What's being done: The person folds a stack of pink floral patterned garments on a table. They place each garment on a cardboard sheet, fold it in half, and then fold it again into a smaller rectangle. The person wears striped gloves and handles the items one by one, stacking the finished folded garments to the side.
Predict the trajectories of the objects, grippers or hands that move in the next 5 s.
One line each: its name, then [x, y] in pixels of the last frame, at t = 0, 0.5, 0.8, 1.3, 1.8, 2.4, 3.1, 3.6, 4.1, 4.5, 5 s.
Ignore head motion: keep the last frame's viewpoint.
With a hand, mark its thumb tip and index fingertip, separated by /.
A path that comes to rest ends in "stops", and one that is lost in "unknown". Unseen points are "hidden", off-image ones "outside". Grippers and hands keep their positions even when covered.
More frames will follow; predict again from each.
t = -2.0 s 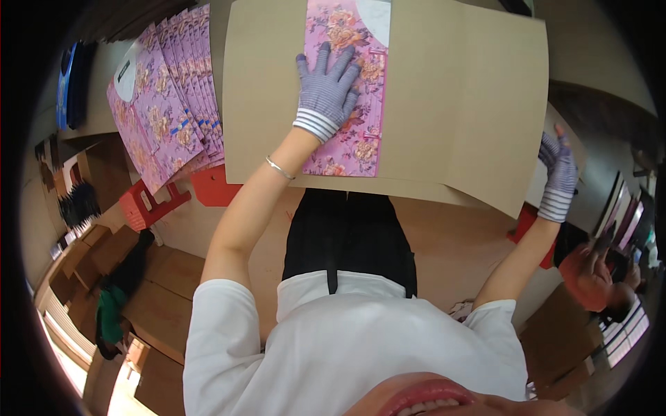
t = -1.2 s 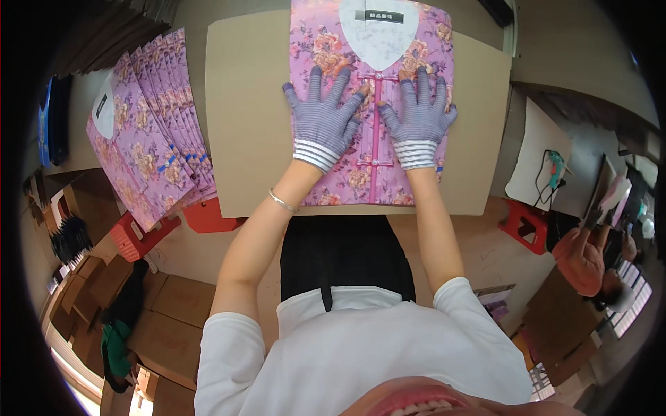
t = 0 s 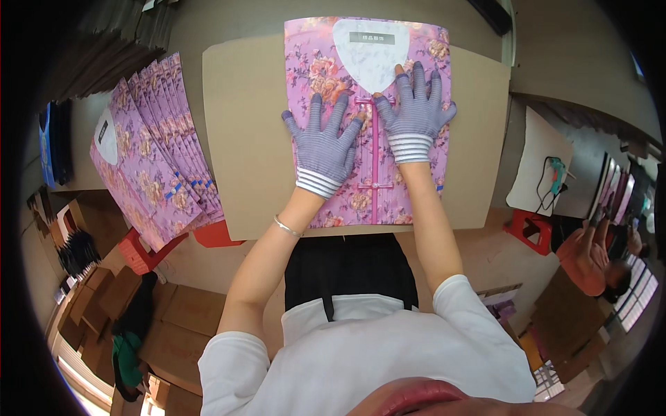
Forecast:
pink floral paper garment with brown backing: [371, 123] [371, 122] [370, 124] [368, 128] [361, 140] [358, 159] [364, 154] [156, 183] [140, 176] stops
pink floral paper garment with brown backing: [246, 137] [246, 137] [246, 137] [246, 137] [246, 137] [246, 137] [246, 137] [246, 137] [246, 137] [365, 137] [402, 148]
left hand: [347, 143]/[359, 118] [349, 143]/[360, 117] [354, 147]/[362, 122] [347, 149]/[351, 127] [337, 143]/[345, 119] [334, 172]/[342, 152] [289, 194]/[276, 176] [143, 229]/[132, 221] [261, 175]/[252, 152] [278, 178]/[273, 153] [248, 168]/[224, 150]
right hand: [377, 97]/[400, 71] [378, 98]/[400, 72] [377, 98]/[399, 71] [401, 173]/[400, 142] [405, 79]/[407, 53] [412, 227]/[403, 226] [475, 127]/[463, 127] [239, 206]/[227, 174] [497, 151]/[512, 149] [488, 153]/[505, 147] [544, 211]/[550, 197]

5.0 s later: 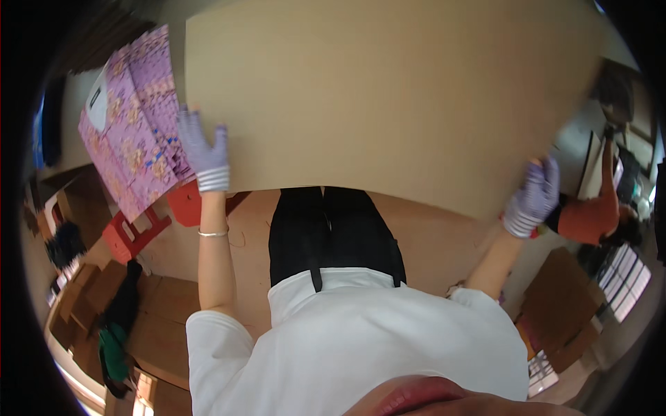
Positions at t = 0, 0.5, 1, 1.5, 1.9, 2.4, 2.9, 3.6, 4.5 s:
pink floral paper garment with brown backing: [369, 94] [343, 104] [334, 101] [339, 100] [334, 93] [337, 119] [339, 129] [338, 134] [340, 129]
left hand: [222, 124]/[201, 107] [220, 127]/[211, 106] [255, 125]/[231, 94] [292, 120]/[269, 88] [192, 114]/[191, 105] [331, 107]/[313, 58] [327, 139]/[320, 95] [322, 151]/[316, 107] [320, 152]/[314, 112]
right hand: [526, 159]/[531, 145] [469, 131]/[476, 95] [431, 119]/[433, 88] [426, 122]/[430, 91] [492, 115]/[500, 99] [352, 148]/[351, 130] [346, 136]/[352, 128] [348, 137]/[352, 131] [343, 144]/[353, 126]

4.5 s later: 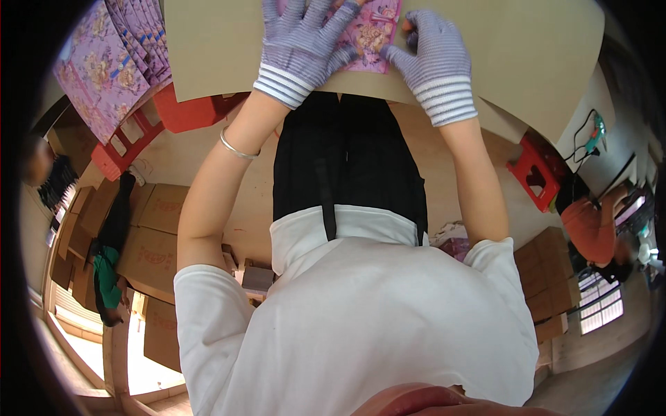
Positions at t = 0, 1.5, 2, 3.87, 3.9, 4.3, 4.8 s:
pink floral paper garment with brown backing: [385, 29] outside outside hidden hidden hidden hidden
left hand: [354, 51]/outside [356, 4]/outside outside outside outside outside outside
right hand: [389, 48]/[408, 29] [543, 59]/[554, 53] outside outside outside [427, 48]/[429, 6] unknown

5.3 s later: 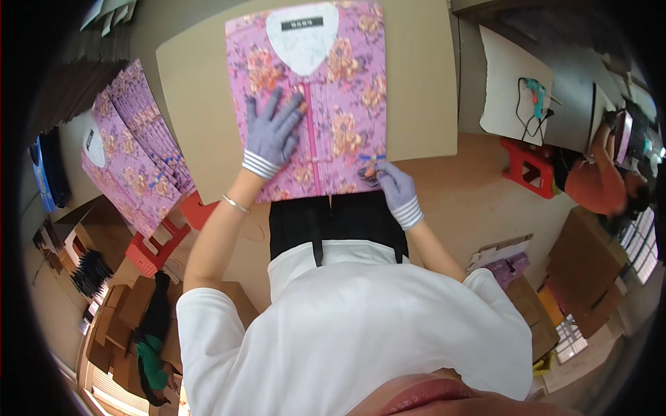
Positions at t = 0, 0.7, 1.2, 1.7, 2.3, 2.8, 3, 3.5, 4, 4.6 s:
pink floral paper garment with brown backing: [309, 104] [311, 101] [153, 160] [122, 172] stops
pink floral paper garment with brown backing: [200, 109] [200, 109] [200, 109] [200, 109] [346, 81] [331, 87] [316, 81] [314, 88] [317, 80] [309, 104]
left hand: [291, 127]/[303, 100] [251, 136]/[236, 112] [147, 227]/[133, 221] [176, 146]/[173, 132] [173, 148]/[162, 142] [295, 131]/[277, 99] [313, 114]/[297, 91] [254, 139]/[219, 99] [192, 151]/[180, 131] [264, 120]/[230, 85]
right hand: [378, 172]/[370, 169] [436, 15]/[422, 18] [202, 178]/[188, 141] [471, 74]/[485, 75] [526, 122]/[532, 110] [366, 102]/[377, 57] [322, 90]/[334, 64] [425, 121]/[439, 73] [486, 102]/[492, 75] [348, 116]/[342, 101]

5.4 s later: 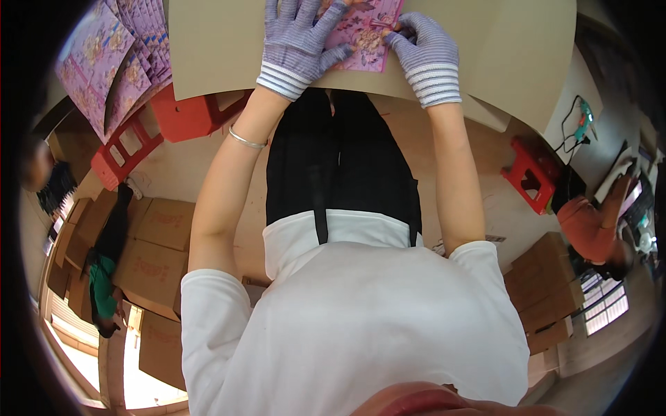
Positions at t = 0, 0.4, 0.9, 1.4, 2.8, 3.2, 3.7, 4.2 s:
pink floral paper garment with brown backing: [380, 29] [383, 29] [384, 31] [393, 8] outside outside outside [423, 2]
left hand: [356, 47]/outside [357, 48]/outside [358, 49]/outside [348, 63]/[371, 23] [352, 68]/[372, 29] outside outside outside
right hand: [385, 37]/[397, 28] [384, 38]/[398, 27] [390, 47]/[409, 27] [381, 58]/[404, 30] [489, 47]/[504, 37] [596, 81]/[581, 61] outside [519, 26]/[517, 12]

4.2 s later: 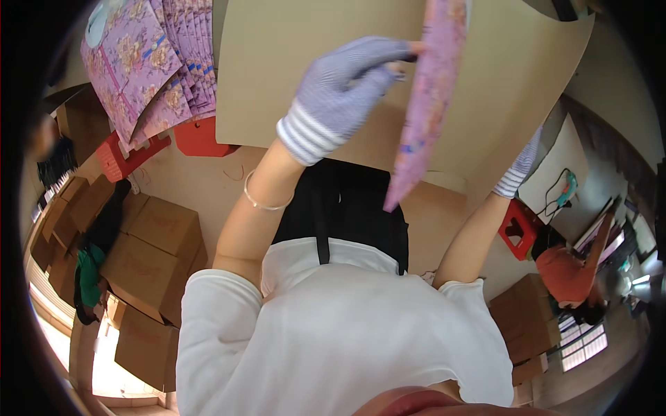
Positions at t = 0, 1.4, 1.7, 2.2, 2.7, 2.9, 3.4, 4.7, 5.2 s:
pink floral paper garment with brown backing: [447, 88] [432, 66] [434, 64] [434, 65] [433, 63] [433, 65] [431, 64] [432, 61] [426, 81]
left hand: [393, 67]/[409, 41] [400, 72]/[408, 40] [399, 73]/[407, 41] [398, 78]/[405, 45] [407, 63]/[427, 36] [408, 66]/[425, 44] [405, 69]/[418, 46] [406, 67]/[422, 45] [408, 56]/[428, 45]
right hand: [524, 118]/[525, 101] [471, 59]/[497, 44] [536, 84]/[537, 58] [468, 41]/[494, 26] [452, 27]/[481, 15] [452, 26]/[481, 14] [444, 60]/[474, 48] [443, 54]/[467, 40] [449, 49]/[473, 32]

